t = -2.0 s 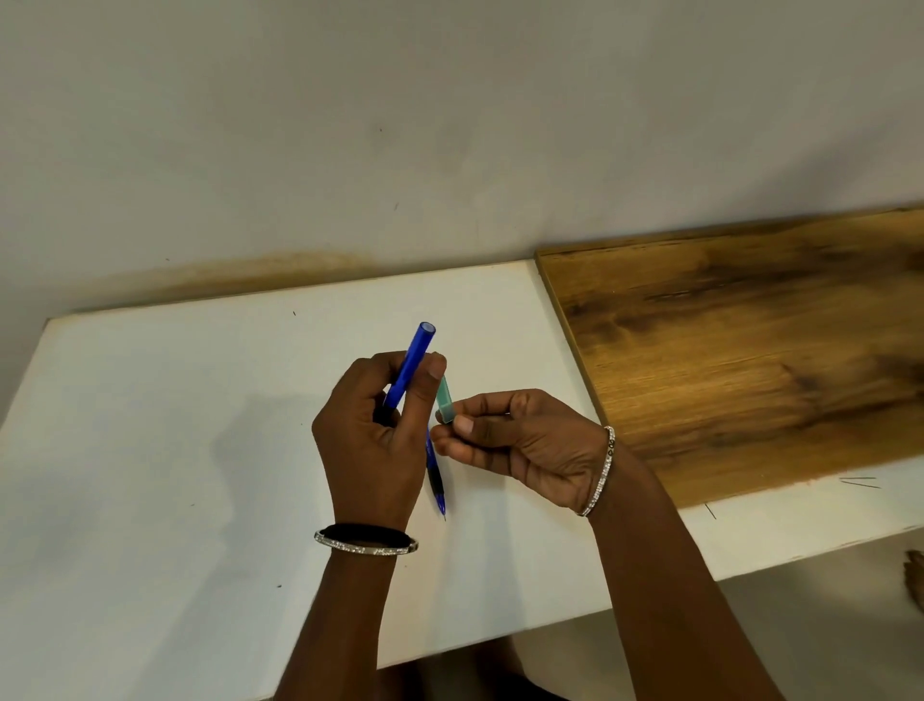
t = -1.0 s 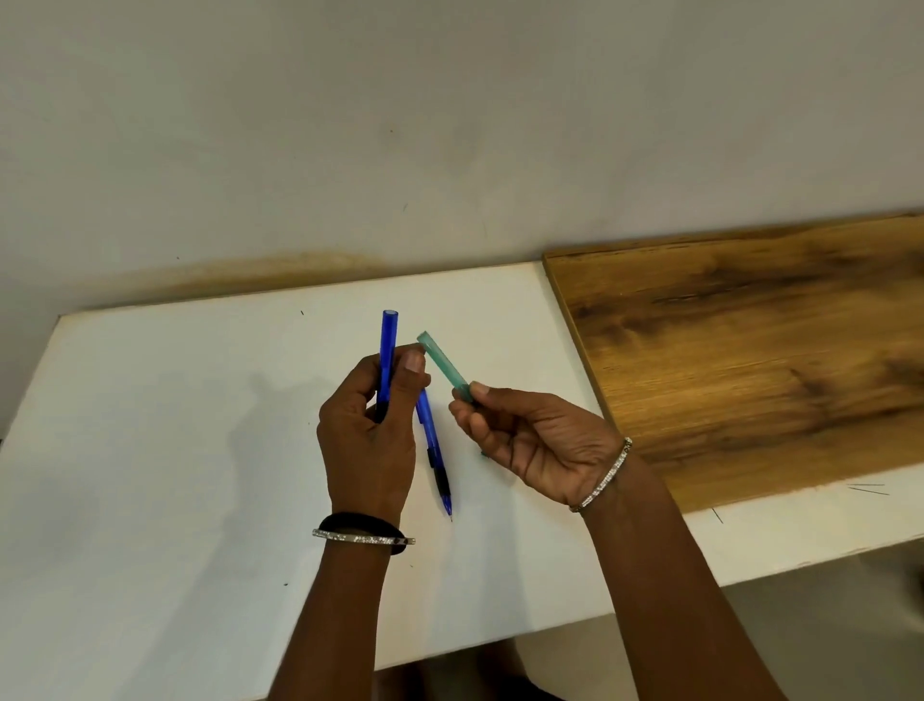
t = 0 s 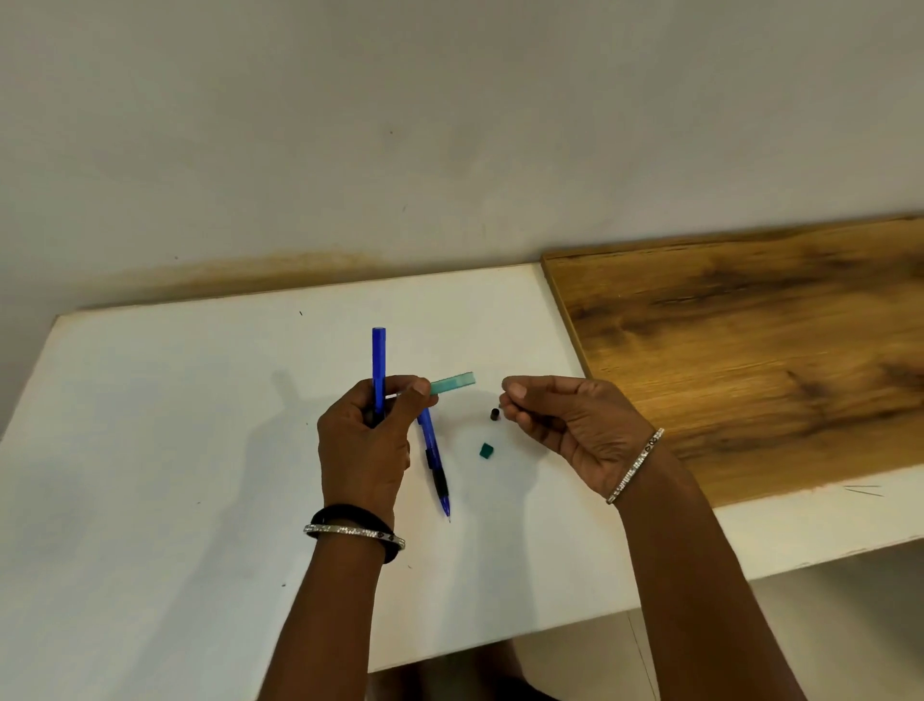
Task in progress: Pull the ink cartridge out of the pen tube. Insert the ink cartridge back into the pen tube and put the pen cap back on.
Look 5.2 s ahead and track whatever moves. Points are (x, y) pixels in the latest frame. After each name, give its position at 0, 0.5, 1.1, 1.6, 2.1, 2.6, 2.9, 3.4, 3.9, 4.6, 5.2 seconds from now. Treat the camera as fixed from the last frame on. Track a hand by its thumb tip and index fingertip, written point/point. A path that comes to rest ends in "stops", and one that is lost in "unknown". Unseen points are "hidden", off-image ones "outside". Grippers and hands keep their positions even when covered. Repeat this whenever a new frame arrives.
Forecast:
blue mechanical pencil with black grip: (380, 390) (406, 398) (429, 398) (441, 412) (444, 414) (442, 414) (440, 414) (436, 415) (433, 413) stops
translucent teal lead case: (440, 386) (465, 389) (528, 455) stops
thin pencil lead: hidden hidden hidden hidden hidden (502, 349) (500, 347) (496, 345) (497, 326) (495, 339) hidden
left hand: (416, 378)/(416, 383) (452, 393)/(440, 395) (445, 376)/(459, 395) (466, 396)/(468, 389) (469, 405)/(464, 390) (466, 404)/(462, 388) (464, 403)/(464, 388) (462, 401)/(462, 389) (456, 397)/(459, 387) stops
right hand: (513, 394)/(506, 389) (506, 396)/(490, 386) (532, 420)/(545, 438) (517, 413)/(542, 428) (547, 324)/(521, 321) (539, 317)/(508, 300) (531, 321)/(511, 294) (531, 319)/(508, 295) (488, 350)/(485, 316) (482, 351)/(499, 318) (541, 343)/(526, 348)

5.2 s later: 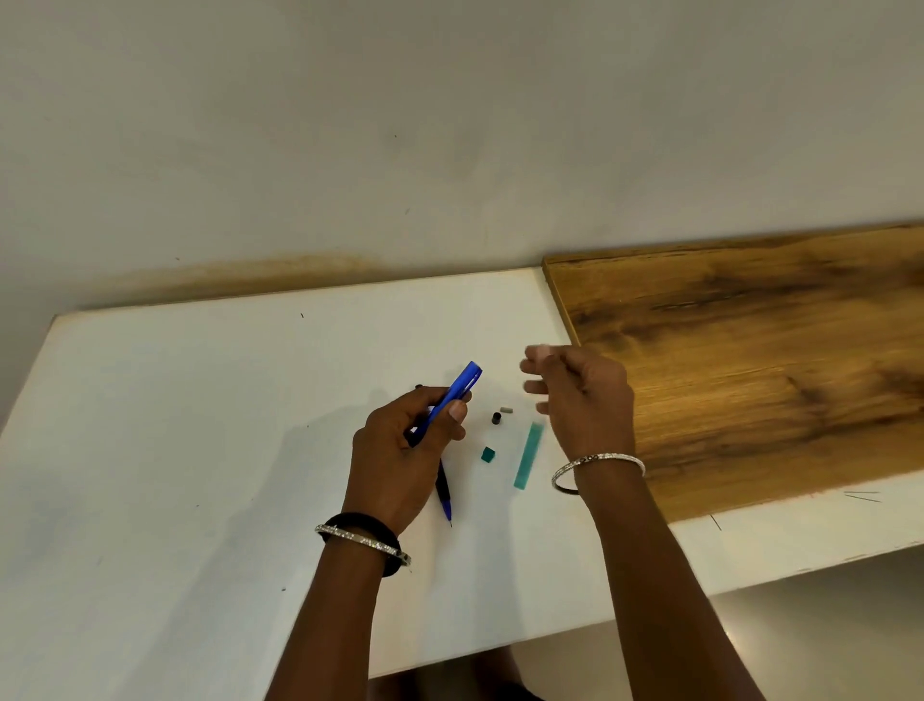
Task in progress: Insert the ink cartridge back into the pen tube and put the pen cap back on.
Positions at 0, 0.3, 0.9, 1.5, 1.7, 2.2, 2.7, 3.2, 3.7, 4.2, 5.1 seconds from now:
blue mechanical pencil with black grip: (433, 413) (434, 413) (433, 415) (435, 418) (439, 422) (437, 422) (439, 420) (435, 416) (437, 421) (439, 420) (459, 415)
small black pencil cap: (497, 418) (497, 418) (497, 418) (497, 418) (497, 418) (497, 418) (497, 418) (498, 397) (499, 374) (492, 385) hidden
tiny grey pencil eraser: (507, 411) (505, 410) (500, 351) (492, 376) (494, 385) (491, 387) (488, 381) (480, 375) (484, 383) hidden hidden
left hand: (458, 400)/(464, 392) (459, 400)/(465, 392) (461, 405)/(466, 390) (461, 411)/(457, 393) (461, 414)/(457, 398) (461, 416)/(459, 401) (459, 409)/(459, 397) (453, 408)/(458, 398) (455, 413)/(455, 402) (458, 413)/(454, 398) (478, 409)/(477, 390)
right hand: (544, 347)/(529, 352) (507, 403)/(513, 392) (503, 359)/(503, 348) (497, 375)/(496, 363) (499, 385)/(496, 373) (495, 395)/(490, 375) (497, 388)/(492, 371) (493, 409)/(498, 396) (501, 371)/(503, 366) (500, 378)/(494, 372) (485, 368)/(468, 378)

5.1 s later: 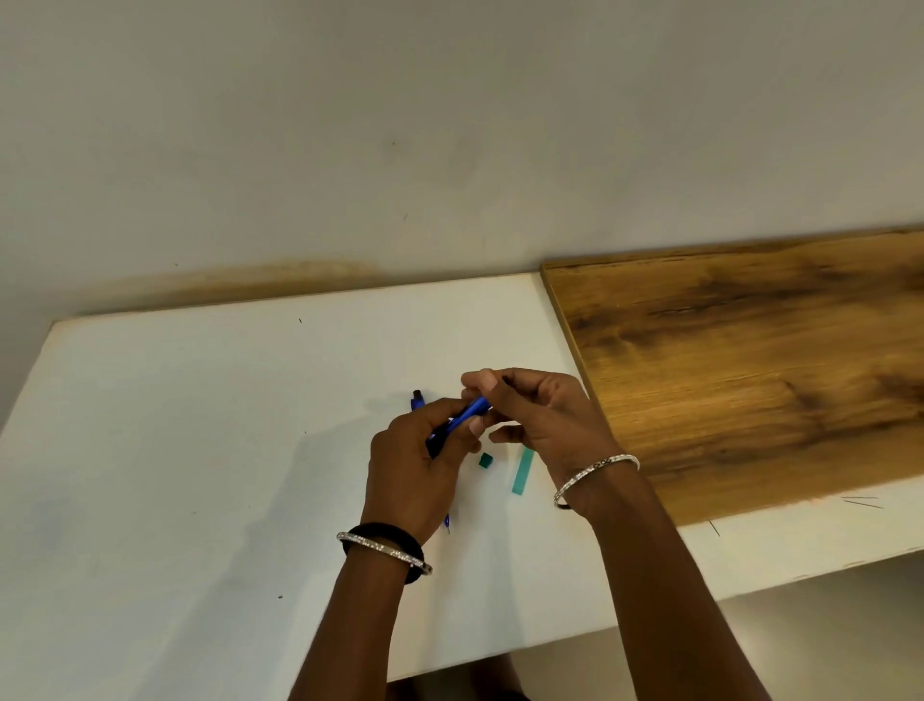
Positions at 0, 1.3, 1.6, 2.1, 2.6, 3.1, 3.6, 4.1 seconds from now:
blue mechanical pencil with black grip: (458, 421) (575, 411) (575, 411) (587, 402) (599, 398) (613, 398) stops
small black pencil cap: hidden (640, 374) (639, 370) (661, 363) (678, 364) (693, 373) stops
left hand: (476, 415)/(476, 396) (499, 450)/(524, 425) (500, 448)/(524, 424) (493, 440)/(519, 414) (487, 433)/(502, 428) (497, 443)/(515, 432) stops
right hand: (483, 374)/(466, 383) (617, 353)/(622, 384) (618, 349)/(621, 382) (634, 336)/(638, 375) (654, 339)/(646, 378) (673, 346)/(661, 383) (681, 343)/(665, 382) (669, 344)/(667, 380)

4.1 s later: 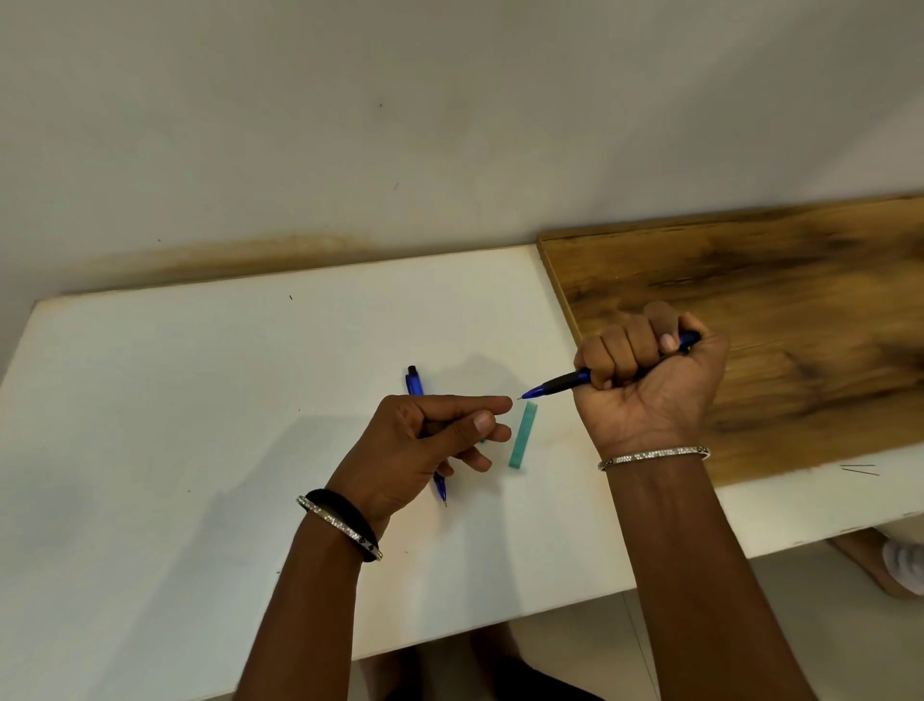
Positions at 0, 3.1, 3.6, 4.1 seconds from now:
blue mechanical pencil with black grip: (612, 369) hidden hidden (637, 367)
small black pencil cap: (692, 337) hidden hidden (723, 337)
left hand: (487, 412)/(509, 398) (513, 461)/(535, 398) (510, 463)/(533, 405) (516, 466)/(540, 399)

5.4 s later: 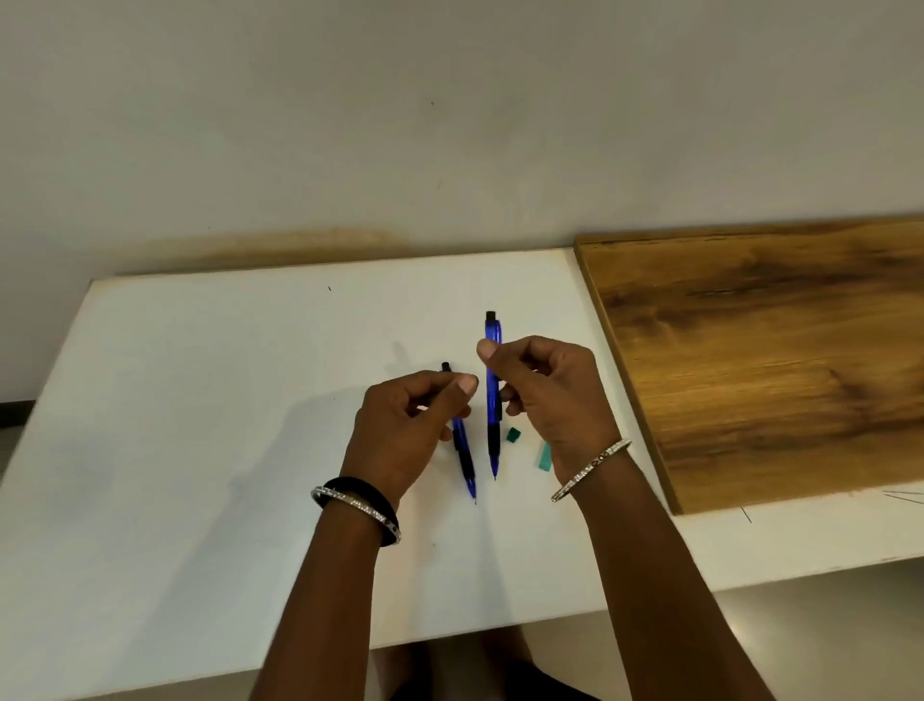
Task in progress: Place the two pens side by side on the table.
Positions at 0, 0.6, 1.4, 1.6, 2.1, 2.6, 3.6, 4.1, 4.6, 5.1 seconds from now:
blue mechanical pencil with black grip: (494, 393) (435, 433) (439, 431) (434, 431) (429, 429) (423, 434) (425, 437) (432, 440) (469, 450) (469, 450)
blue mechanical pencil with black grip: (461, 432) (417, 431) (416, 437) (412, 439) (414, 439) (413, 440) (422, 440) (423, 441) (426, 384) (426, 384)
small black pencil cap: (491, 317) (443, 368) (446, 367) (443, 369) (450, 361) (437, 367) (431, 370) (439, 372) stops
left hand: (467, 373)/(473, 378) (434, 401)/(420, 404) (432, 407)/(415, 403) (429, 408)/(414, 404) (427, 408)/(413, 405) (433, 408)/(413, 405) (433, 408)/(416, 403) (436, 409)/(416, 400) (418, 383)/(407, 390) (517, 422)/(510, 402)
right hand: (484, 343)/(488, 363) (450, 395)/(455, 388) (442, 414)/(466, 407) (423, 424)/(463, 412) (421, 410)/(459, 411) (455, 417)/(461, 414) (429, 416)/(456, 416) (432, 425)/(458, 423) (471, 390)/(490, 398) (524, 436)/(569, 436)

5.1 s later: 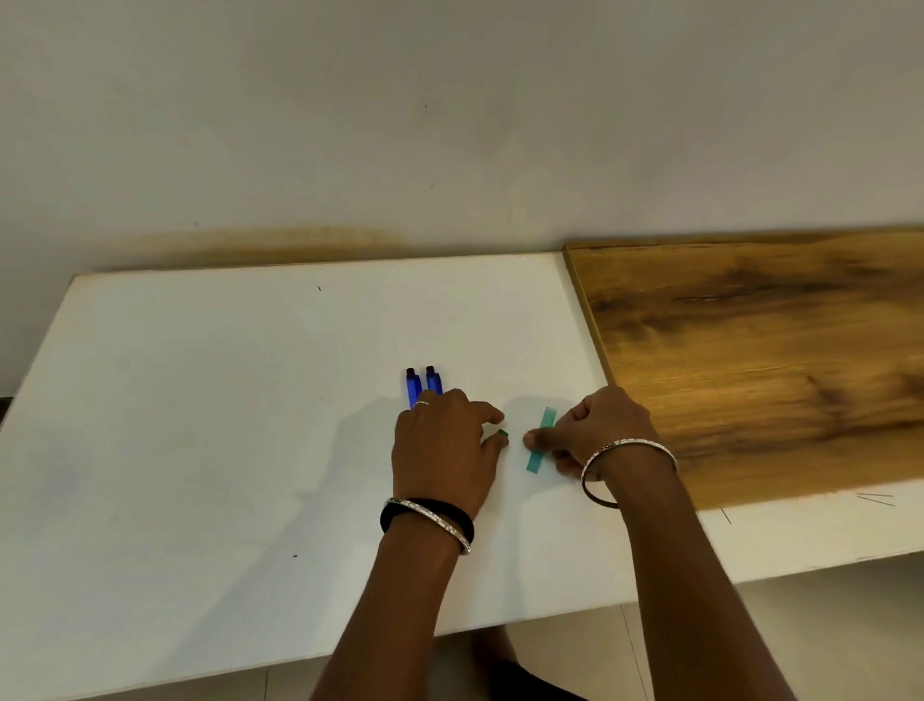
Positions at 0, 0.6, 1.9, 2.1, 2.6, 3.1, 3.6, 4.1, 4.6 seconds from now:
blue mechanical pencil with black grip: (435, 383) (435, 383) (435, 383) (435, 383) (435, 383) (435, 383) (435, 383) (442, 435) (441, 430)
blue mechanical pencil with black grip: (414, 389) (414, 389) (414, 389) (414, 389) (414, 389) (414, 389) (414, 389) (418, 434) (420, 435)
translucent teal lead case: (541, 439) (539, 442) (507, 420) (496, 416) (489, 413) (484, 403) (482, 427) stops
small teal case cap: (504, 437) hidden (476, 394) (469, 385) (467, 380) (466, 369) (476, 393) stops
left hand: (507, 422)/(500, 403) (517, 419)/(510, 413) (468, 388)/(473, 376) (460, 382)/(465, 371) (458, 379)/(462, 367) (455, 376)/(464, 357) (415, 388)/(411, 373) (453, 410)/(404, 380) (447, 403)/(401, 380)
right hand: (513, 436)/(557, 436) (516, 440)/(552, 436) (491, 427)/(506, 418) (486, 427)/(496, 412) (481, 423)/(491, 407) (476, 410)/(488, 394) (462, 422)/(487, 418) stops

